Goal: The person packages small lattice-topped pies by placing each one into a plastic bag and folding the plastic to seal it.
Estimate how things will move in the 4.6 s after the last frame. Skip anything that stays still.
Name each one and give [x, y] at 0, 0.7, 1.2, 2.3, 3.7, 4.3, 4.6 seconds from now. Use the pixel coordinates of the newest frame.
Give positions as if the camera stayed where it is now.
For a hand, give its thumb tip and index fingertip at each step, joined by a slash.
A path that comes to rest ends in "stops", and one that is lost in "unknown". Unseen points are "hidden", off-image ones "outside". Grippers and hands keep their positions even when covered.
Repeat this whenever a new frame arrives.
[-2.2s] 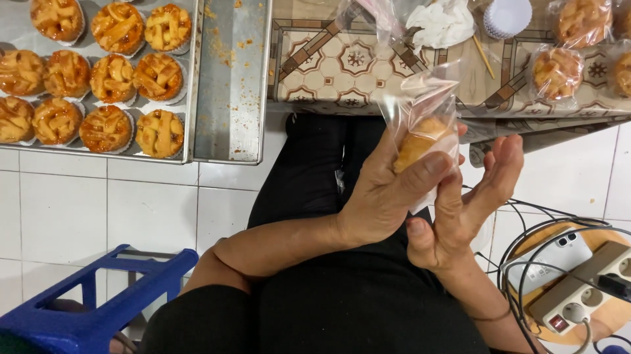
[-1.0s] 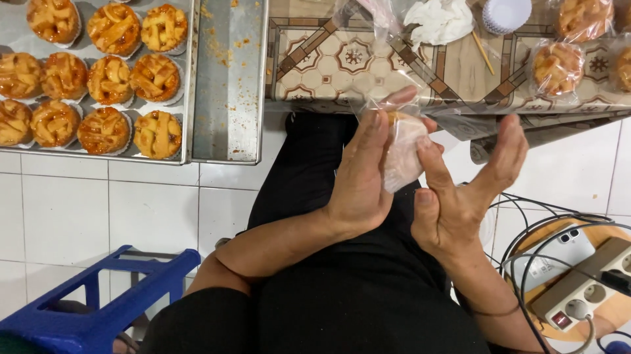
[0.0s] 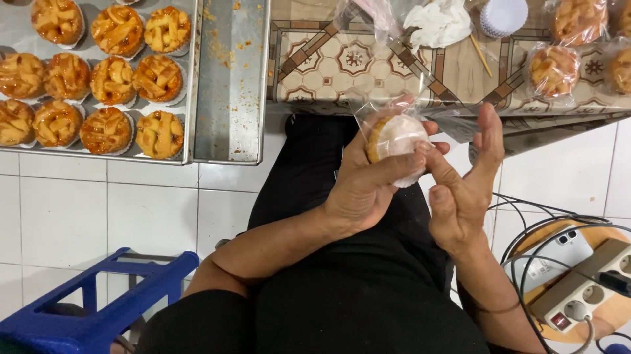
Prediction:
lattice pie in clear plastic bag: [396, 146] [399, 149] [415, 152] [411, 152] [439, 135] [430, 139] [429, 137]
left hand: [416, 160]/[407, 106] [412, 161]/[413, 97] [417, 154]/[409, 104] [424, 170]/[403, 109] [403, 159]/[407, 152] [407, 167]/[415, 164] [414, 171]/[405, 146]
right hand: [441, 184]/[424, 146] [452, 206]/[455, 162] [445, 176]/[459, 158] [429, 199]/[443, 160] [452, 146]/[446, 146] [451, 139]/[440, 147] [443, 142]/[442, 138]

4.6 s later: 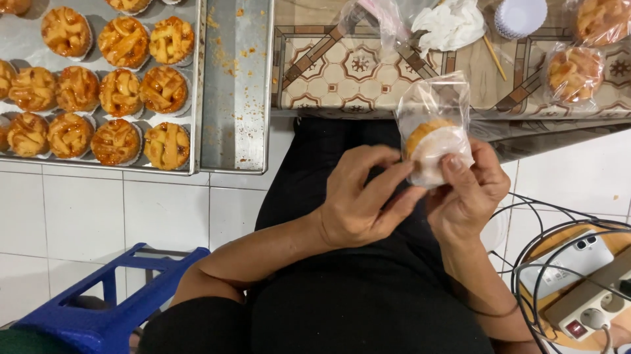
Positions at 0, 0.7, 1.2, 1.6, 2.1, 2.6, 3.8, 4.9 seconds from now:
lattice pie in clear plastic bag: [437, 149] [433, 135] [449, 146] [446, 162] [437, 131] [445, 123] [405, 179] [407, 191]
left hand: [421, 187]/[411, 163] [420, 144]/[407, 120] [445, 184]/[428, 146] [443, 157]/[433, 129] [449, 166]/[439, 143] [428, 144]/[425, 136] [402, 166]/[395, 165] [393, 192]/[407, 160]
right hand: [452, 153]/[452, 148] [461, 171]/[462, 116] [464, 168]/[464, 142] [465, 172]/[457, 142] [452, 145]/[462, 123] [442, 136]/[467, 129] [415, 169]/[413, 156] [403, 188]/[401, 170]

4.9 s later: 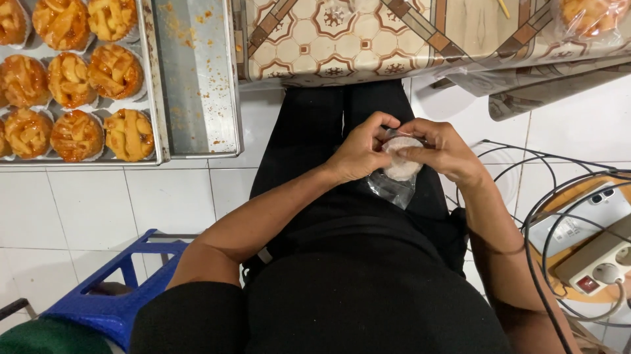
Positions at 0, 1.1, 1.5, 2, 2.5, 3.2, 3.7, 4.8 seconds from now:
lattice pie in clear plastic bag: [401, 159] [409, 164] [407, 165] [409, 164] [409, 173] [413, 151] [405, 159] [394, 172]
left hand: [386, 161]/[400, 125] [398, 164]/[395, 163] [390, 148]/[387, 147] [401, 162]/[397, 161] [411, 159]/[413, 160] [419, 179]/[428, 115] [396, 151]/[426, 133] [394, 144]/[401, 141]
right hand: [396, 156]/[393, 137] [403, 156]/[404, 150] [404, 161]/[404, 151] [410, 154]/[405, 147] [411, 161]/[412, 155] [433, 145]/[428, 132] [438, 140]/[441, 135] [419, 157]/[417, 158]

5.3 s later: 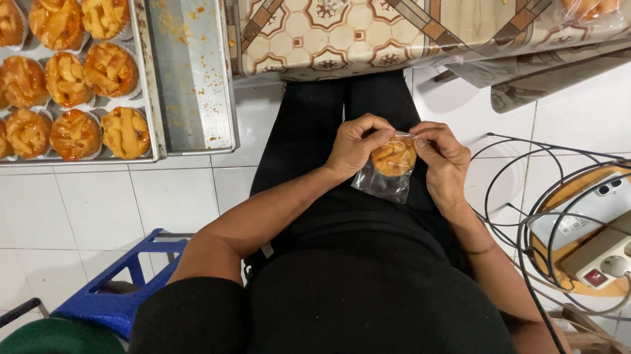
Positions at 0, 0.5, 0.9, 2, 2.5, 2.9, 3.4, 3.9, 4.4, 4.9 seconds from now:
lattice pie in clear plastic bag: [393, 157] [393, 163] [390, 170] [382, 135] [376, 169] [375, 176] [376, 174] [370, 183] [373, 183] [335, 131]
left hand: [393, 132]/[395, 130] [391, 130]/[394, 135] [391, 128]/[393, 135] [364, 113]/[370, 108] [368, 135]/[382, 135] [367, 149]/[381, 153] [368, 162]/[382, 153] [367, 150]/[377, 142] [359, 168]/[362, 171] [315, 125]/[328, 117]
right hand: [415, 139]/[413, 139] [415, 138]/[413, 142] [415, 136]/[413, 142] [387, 146]/[411, 114] [381, 127]/[373, 120] [398, 135]/[388, 147] [419, 123]/[414, 130] [400, 139]/[390, 150] [397, 146]/[394, 156] [441, 116]/[445, 106]

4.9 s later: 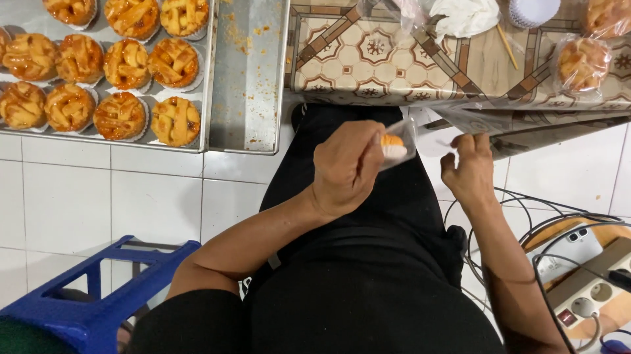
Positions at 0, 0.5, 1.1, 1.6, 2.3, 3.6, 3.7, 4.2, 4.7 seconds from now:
lattice pie in clear plastic bag: [392, 147] [425, 177] [429, 163] [433, 154] [427, 163] stops
left hand: [376, 139]/[386, 134] [419, 152]/[410, 117] [418, 142]/[423, 145] [418, 150]/[424, 153] [417, 157]/[411, 165] [409, 156]/[401, 161] [411, 156]/[404, 154] [416, 159]/[422, 144] [416, 161]/[422, 146]
right hand: [451, 154]/[456, 146] [468, 147]/[402, 140] [463, 178]/[449, 139] [448, 160]/[447, 159] [449, 162]/[443, 172] [438, 165]/[433, 177] [437, 165]/[431, 177] [443, 156]/[439, 174] [436, 150]/[433, 150]

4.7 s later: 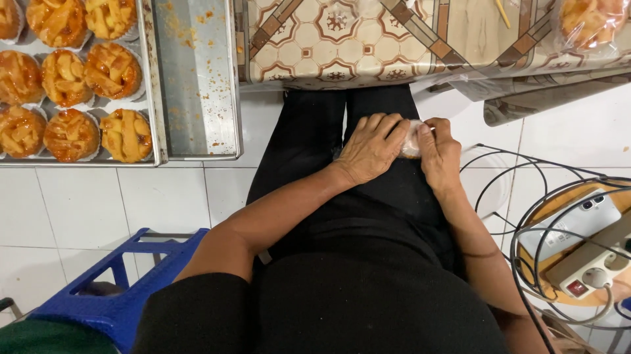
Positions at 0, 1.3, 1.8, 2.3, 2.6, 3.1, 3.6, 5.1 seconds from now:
lattice pie in clear plastic bag: [411, 140] [430, 149] [422, 142] [399, 145] [401, 171] [416, 170] [368, 214] [383, 153]
left hand: [402, 141]/[408, 124] [445, 181]/[433, 115] [440, 180]/[428, 103] [396, 157]/[412, 109] [396, 175]/[425, 132] [405, 273]/[413, 99] [356, 237]/[367, 187] [379, 198]/[370, 129]
right hand: [424, 126]/[423, 125] [531, 139]/[472, 95] [457, 125]/[445, 90] [491, 125]/[477, 86] [429, 185]/[440, 164] [427, 198]/[457, 139] [390, 243]/[402, 165] [465, 124]/[458, 106]

